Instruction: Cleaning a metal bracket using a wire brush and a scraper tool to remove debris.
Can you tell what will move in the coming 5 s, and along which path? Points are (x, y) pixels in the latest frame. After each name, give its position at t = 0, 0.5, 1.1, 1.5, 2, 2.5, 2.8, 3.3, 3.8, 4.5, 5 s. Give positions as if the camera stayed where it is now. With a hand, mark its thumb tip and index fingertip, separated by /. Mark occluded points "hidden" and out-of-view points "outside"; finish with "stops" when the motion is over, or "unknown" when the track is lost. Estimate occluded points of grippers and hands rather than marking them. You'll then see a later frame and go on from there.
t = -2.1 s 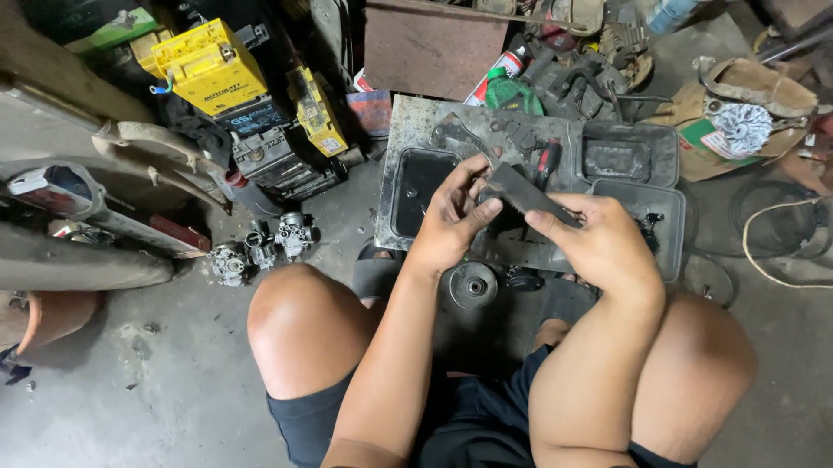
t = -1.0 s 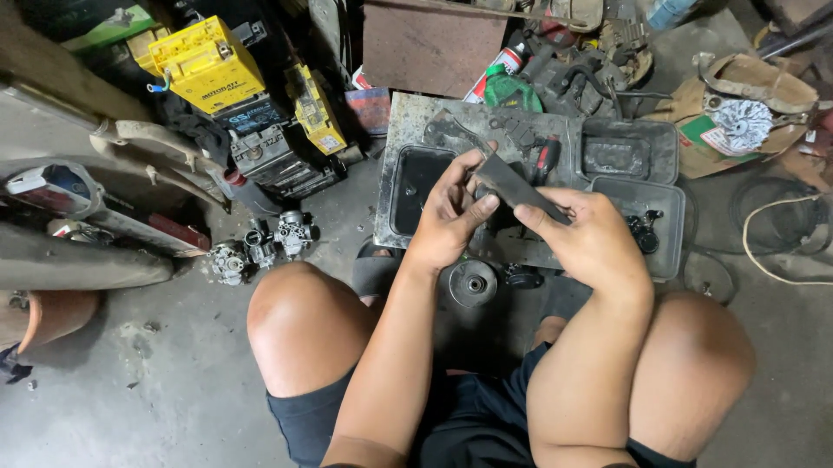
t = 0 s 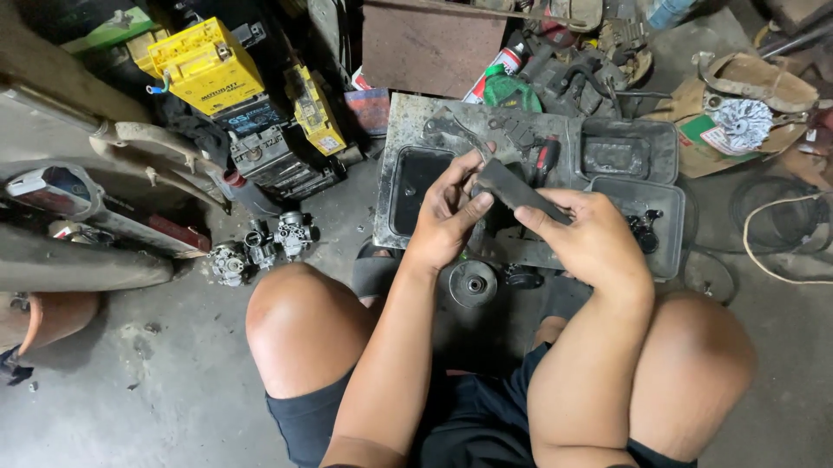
dark flat-backed wire brush: (522, 194) (521, 197) (527, 177) (533, 169) (538, 174) (543, 179) (550, 173) (547, 175) (584, 147) (566, 156) (546, 169)
curved metal bracket: (480, 151) (479, 151) (495, 171) (509, 181) (520, 188) (525, 189) (532, 194) (530, 192) (536, 192) (525, 177) (511, 166)
left hand: (495, 199)/(489, 152) (495, 197)/(484, 150) (506, 205)/(503, 166) (519, 221)/(518, 176) (521, 232)/(527, 185) (522, 238)/(534, 200) (529, 253)/(541, 210) (524, 249)/(536, 208) (520, 253)/(539, 215) (515, 242)/(532, 198) (509, 224)/(516, 179)
right hand: (530, 215)/(535, 206) (532, 213)/(535, 202) (525, 190)/(531, 182) (531, 188)/(539, 175) (541, 194)/(547, 185) (539, 194)/(549, 183) (541, 182)/(550, 171) (543, 196)/(554, 186) (584, 162)/(582, 169) (528, 193)/(548, 181) (513, 211)/(535, 182)

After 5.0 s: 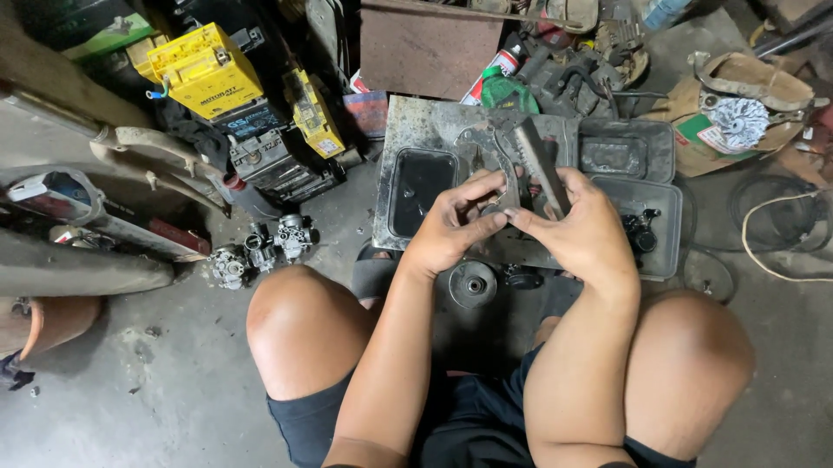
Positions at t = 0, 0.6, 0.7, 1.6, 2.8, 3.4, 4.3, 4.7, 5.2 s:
dark flat-backed wire brush: (541, 169) (535, 174) (528, 174) (516, 171) (549, 155) (507, 183) (519, 189) (527, 189) (528, 186)
curved metal bracket: (506, 166) (495, 159) (489, 155) (465, 165) (486, 174) (473, 161) (469, 166) (482, 172) (495, 184)
left hand: (505, 223)/(511, 179) (507, 210)/(505, 171) (505, 207)/(501, 172) (497, 184)/(497, 174) (514, 217)/(518, 175) (514, 212)/(501, 175) (511, 207)/(503, 194) (519, 221)/(499, 216) (518, 241)/(501, 230)
right hand: (509, 211)/(531, 182) (520, 208)/(529, 203) (512, 210)/(520, 208) (495, 204)/(497, 204) (521, 179)/(526, 167) (514, 207)/(503, 164) (535, 206)/(521, 173) (544, 212)/(528, 179) (544, 207)/(530, 170)

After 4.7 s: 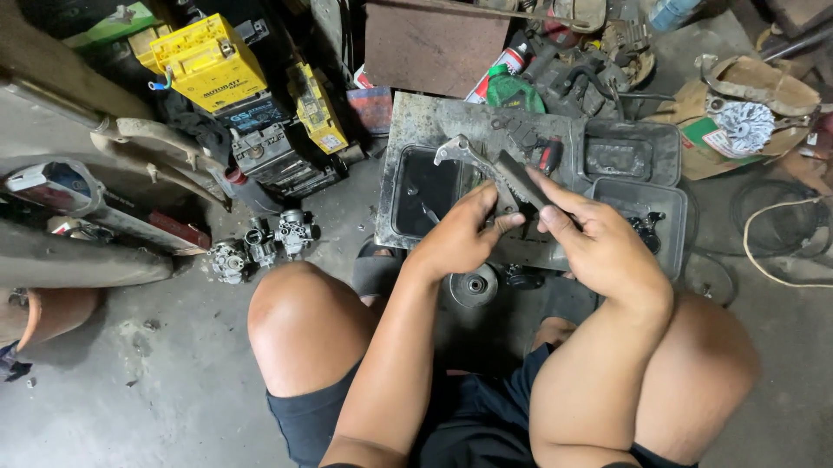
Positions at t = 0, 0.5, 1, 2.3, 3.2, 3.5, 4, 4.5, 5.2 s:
curved metal bracket: (489, 172) (501, 183) (504, 187) (506, 184) (502, 188) (502, 184) (515, 190) (488, 174) (479, 173)
left hand: (526, 222)/(506, 217) (524, 242)/(506, 230) (523, 244)/(509, 233) (531, 241)/(518, 229) (536, 239)/(527, 221) (541, 238)/(527, 225) (549, 252)/(532, 241) (532, 234)/(511, 226) (528, 222)/(519, 211)
right hand: (550, 213)/(535, 179) (551, 208)/(537, 171) (547, 210)/(535, 171) (535, 206)/(527, 158) (539, 218)/(529, 171) (531, 211)/(521, 161) (535, 206)/(527, 157) (539, 217)/(528, 173) (559, 207)/(547, 164)

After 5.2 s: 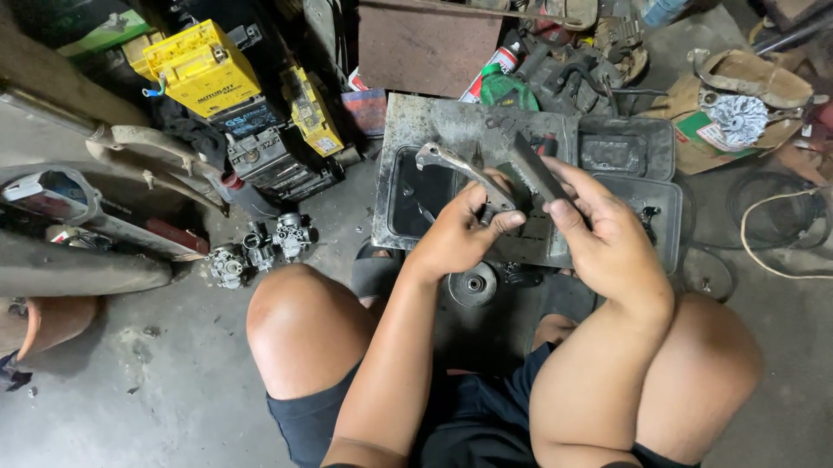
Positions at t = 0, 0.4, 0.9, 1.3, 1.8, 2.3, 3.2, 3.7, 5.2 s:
dark flat-backed wire brush: (541, 178) (533, 197) (535, 196) (543, 200) (542, 203) (549, 200) (539, 187) (580, 164) (532, 184)
curved metal bracket: (475, 173) (480, 174) (493, 183) (498, 186) (488, 178) (504, 185) (515, 195) (521, 199) (496, 178)
left hand: (525, 220)/(515, 210) (532, 227)/(517, 218) (539, 241)/(508, 236) (542, 243)/(518, 237) (524, 233)/(530, 212) (531, 245)/(535, 224) (540, 254)/(549, 225) (549, 261)/(545, 243) (532, 222)/(533, 186)
right hand: (555, 205)/(543, 162) (532, 220)/(526, 180) (531, 218)/(524, 177) (540, 218)/(531, 182) (550, 229)/(539, 189) (556, 229)/(546, 190) (545, 219)/(540, 170) (557, 194)/(564, 167) (535, 213)/(528, 161)

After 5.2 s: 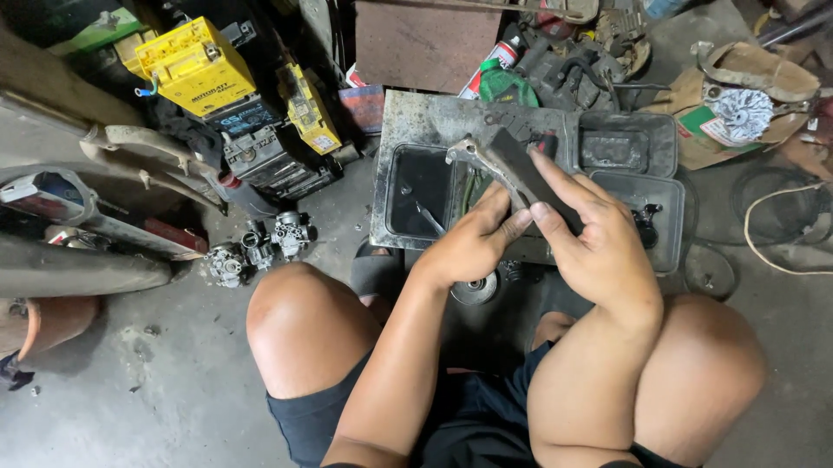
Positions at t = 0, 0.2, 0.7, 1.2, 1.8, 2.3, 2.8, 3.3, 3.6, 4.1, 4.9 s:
dark flat-backed wire brush: (532, 179) (536, 194) (540, 193) (540, 193) (543, 186) (553, 189) (568, 196) (577, 201) (575, 186) (572, 196) (555, 183)
curved metal bracket: (496, 173) (489, 173) (500, 180) (506, 186) (520, 192) (528, 193) (529, 184) (530, 174) (545, 184) (533, 180) (543, 198)
left hand: (533, 218)/(534, 181) (525, 214)/(528, 179) (529, 228)/(534, 196) (533, 239)/(544, 205) (542, 244)/(552, 207) (549, 246)/(561, 213) (553, 230)/(549, 223) (552, 224)/(543, 223) (560, 237)/(550, 238) (554, 228)/(538, 233) (555, 245)/(531, 252)
right hand: (535, 210)/(528, 156) (537, 221)/(530, 172) (547, 220)/(537, 173) (554, 224)/(538, 176) (558, 219)/(543, 165) (568, 222)/(558, 172) (579, 231)/(573, 178) (585, 236)/(581, 185) (579, 221)/(582, 170) (578, 232)/(578, 181) (561, 217)/(564, 165)

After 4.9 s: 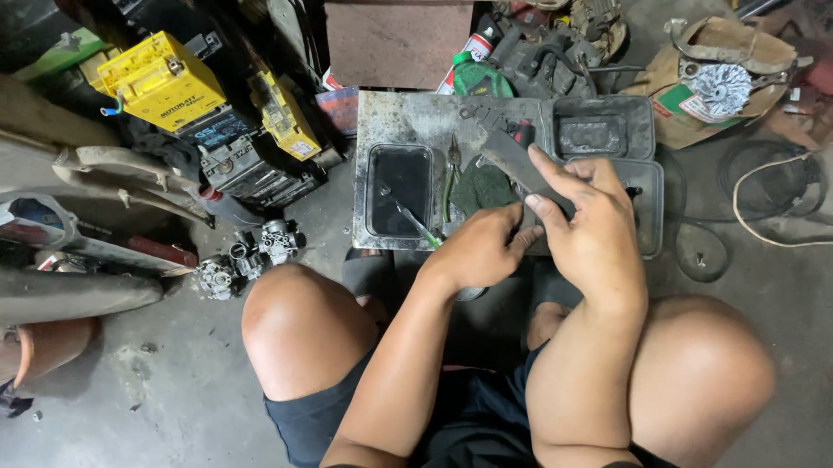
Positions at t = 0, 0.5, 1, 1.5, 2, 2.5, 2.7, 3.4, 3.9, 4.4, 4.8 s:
dark flat-backed wire brush: (527, 173) (518, 162) (520, 157) (576, 115) (519, 176) (518, 188) (514, 184) (518, 184) (519, 188) stops
curved metal bracket: (518, 189) (512, 182) (512, 175) (500, 175) (468, 166) (471, 175) (484, 182) (490, 181) (487, 181) (470, 175) (472, 176)
left hand: (533, 236)/(510, 244) (530, 239)/(520, 243) (525, 229)/(514, 234) (533, 231)/(530, 216) (505, 216)/(514, 180) (503, 227)/(517, 198) (514, 238)/(529, 206) (512, 239)/(526, 220) (515, 235)/(529, 211) (505, 223)/(516, 200) (507, 222)/(519, 201)
right hand: (537, 207)/(535, 154) (523, 192)/(523, 141) (526, 186)/(528, 135) (575, 157)/(584, 119) (517, 200)/(528, 163) (524, 220)/(524, 196) (525, 211)/(523, 185) (536, 214)/(525, 183) (541, 212)/(526, 188) (533, 226)/(535, 196) (526, 227)/(530, 198)

